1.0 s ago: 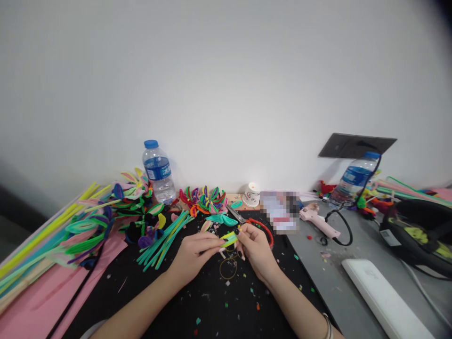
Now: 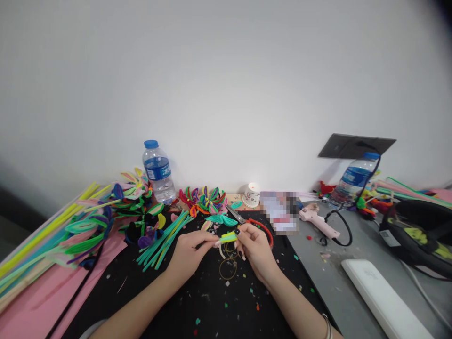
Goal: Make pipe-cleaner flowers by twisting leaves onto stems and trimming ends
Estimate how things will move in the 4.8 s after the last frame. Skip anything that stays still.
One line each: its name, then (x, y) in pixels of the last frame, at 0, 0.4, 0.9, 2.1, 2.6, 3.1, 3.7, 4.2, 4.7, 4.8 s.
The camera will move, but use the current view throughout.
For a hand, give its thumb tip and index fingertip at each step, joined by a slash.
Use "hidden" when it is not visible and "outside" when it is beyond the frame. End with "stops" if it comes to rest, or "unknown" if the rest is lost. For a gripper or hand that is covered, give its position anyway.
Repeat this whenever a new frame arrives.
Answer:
lime-green pipe-cleaner leaf: (228, 238) (223, 245) (222, 250) (211, 268) (212, 231) (207, 226) (202, 225) stops
scissors with red and yellow handles: (251, 227) (251, 227) (251, 227) (251, 227) (248, 228) (254, 223) (239, 242) (237, 243) stops
left hand: (216, 240)/(219, 241) (222, 249)/(232, 234) (223, 248)/(220, 266) (228, 253)/(222, 276) (213, 230)/(213, 247) (208, 225)/(211, 237) (204, 223)/(207, 236) stops
right hand: (236, 230)/(238, 235) (229, 240)/(229, 248) (229, 243)/(230, 243) (229, 249)/(235, 264) (251, 236)/(253, 223) (256, 230)/(260, 227) (232, 249)/(240, 240) (229, 252)/(239, 245) (229, 255)/(240, 249) (228, 255)/(241, 250)

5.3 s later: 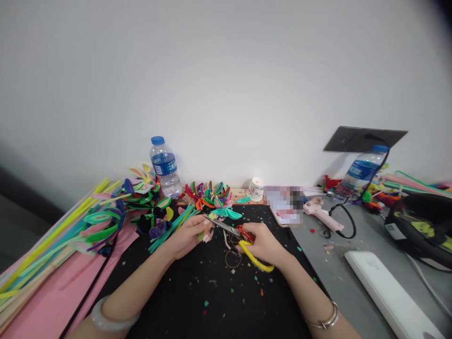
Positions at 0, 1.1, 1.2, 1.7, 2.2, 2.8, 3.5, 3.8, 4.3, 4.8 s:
lime-green pipe-cleaner leaf: (206, 230) (203, 219) (203, 219) (207, 215) (207, 222) (204, 231) (202, 218) (208, 213) (210, 217) (205, 226)
right hand: (239, 247)/(250, 242) (234, 243)/(247, 244) (233, 244)/(246, 245) (231, 245)/(246, 245) (236, 245)/(250, 243) (238, 252)/(251, 245) (230, 245)/(244, 247) (230, 244)/(244, 248) (234, 246)/(247, 246) (240, 244)/(251, 244)

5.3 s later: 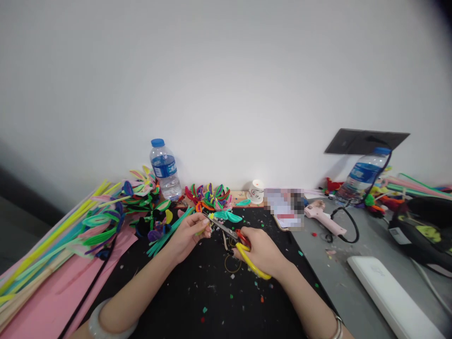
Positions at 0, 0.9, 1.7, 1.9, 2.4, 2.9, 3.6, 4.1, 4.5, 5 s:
lime-green pipe-cleaner leaf: (207, 224) (210, 221) (212, 219) (213, 220) (212, 222) (212, 224) (207, 230) (226, 239) (230, 236) (235, 236)
scissors with red and yellow handles: (242, 242) (241, 239) (241, 242) (241, 242) (241, 243) (245, 244) (254, 224) stops
left hand: (209, 221)/(208, 225) (210, 221)/(208, 225) (212, 221)/(211, 225) (213, 221)/(212, 226) (213, 223)/(211, 227) (213, 224)/(211, 229) (213, 221)/(214, 220) (221, 229)/(219, 228) (226, 234)/(221, 235) (231, 241)/(230, 248)
right hand: (235, 252)/(245, 247) (233, 252)/(242, 242) (232, 252)/(244, 245) (232, 253)/(244, 246) (232, 252)/(244, 247) (245, 246)/(248, 249) (253, 225)/(255, 223) (256, 223)/(256, 221) (236, 235)/(240, 247) (233, 235)/(237, 240)

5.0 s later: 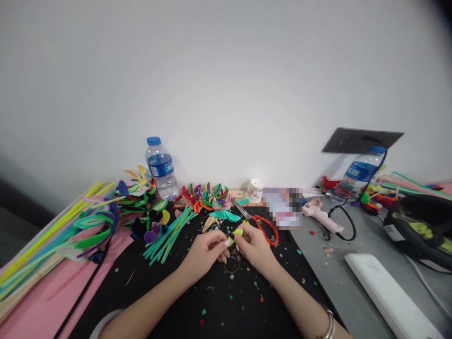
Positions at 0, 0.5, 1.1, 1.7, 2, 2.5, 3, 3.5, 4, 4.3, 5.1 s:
left hand: (231, 241)/(230, 248) (228, 238)/(229, 247) (226, 237)/(226, 249) (227, 238)/(228, 246) (225, 237)/(226, 246) (225, 240)/(227, 248) (228, 245)/(228, 253) (230, 244)/(229, 249) (230, 239)/(225, 251) (230, 239)/(224, 251) (234, 247)/(225, 258)
right hand: (232, 235)/(237, 240) (232, 235)/(234, 241) (233, 230)/(237, 239) (232, 232)/(236, 243) (232, 234)/(235, 244) (231, 237)/(233, 243) (236, 234)/(238, 243) (242, 227)/(246, 241) (242, 228)/(246, 242) (243, 230)/(246, 242) (232, 238)/(240, 253)

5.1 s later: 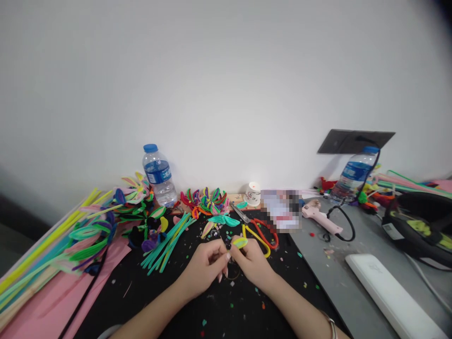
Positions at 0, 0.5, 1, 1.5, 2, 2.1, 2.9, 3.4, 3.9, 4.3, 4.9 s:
lime-green pipe-cleaner leaf: (239, 243) (235, 244) (229, 244) (220, 228) stops
teal pipe cleaner: hidden hidden hidden hidden hidden hidden (183, 228) (225, 261) (226, 258) (221, 257) (217, 273)
teal pipe cleaner: hidden hidden hidden hidden hidden hidden (181, 231) (226, 268) (230, 263) (235, 257) (251, 257)
left hand: (233, 252)/(225, 263) (233, 251)/(223, 262) (230, 248)/(220, 260) (217, 238)/(209, 252) (189, 223)/(188, 214) (187, 223)/(187, 216) (191, 220)/(194, 210) (218, 232)/(219, 232) (219, 232)/(215, 241) (212, 226)/(210, 235) (221, 234)/(217, 245)
right hand: (231, 242)/(239, 258) (233, 239)/(239, 257) (236, 236)/(245, 252) (240, 233)/(246, 244) (240, 235)/(246, 246) (240, 236)/(245, 246) (241, 235)/(246, 245) (228, 255)/(230, 257) (230, 250)/(229, 257) (234, 238)/(242, 243) (242, 225)/(236, 238)

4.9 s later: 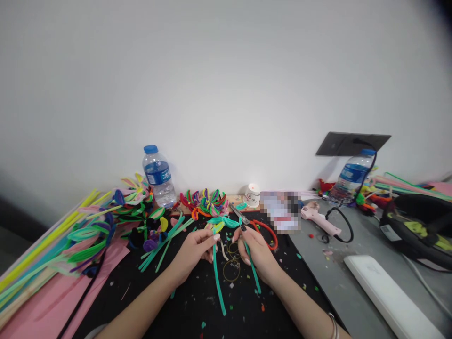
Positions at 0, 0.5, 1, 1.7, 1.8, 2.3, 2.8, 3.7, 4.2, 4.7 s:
teal pipe cleaner: (217, 275) (220, 278) (221, 279) (222, 281) (222, 281) (221, 281) (221, 282) (223, 282) (222, 261) (198, 226)
teal pipe cleaner: (251, 259) (236, 269) (230, 279) (227, 281) (227, 281) (227, 281) (226, 282) (230, 283) (230, 263) (231, 254)
left hand: (220, 235)/(217, 247) (223, 239)/(218, 250) (226, 245)/(222, 251) (227, 247)/(223, 251) (227, 246)/(223, 252) (227, 246)/(224, 250) (227, 245)/(223, 253) (236, 267)/(226, 274) (231, 250)/(223, 262) (199, 219)/(199, 225)
right hand: (242, 227)/(235, 240) (233, 239)/(228, 240) (226, 246)/(228, 250) (227, 248)/(226, 247) (227, 248)/(227, 247) (227, 248)/(227, 247) (225, 250)/(231, 248) (238, 234)/(242, 241) (235, 234)/(241, 243) (239, 235)/(240, 221)

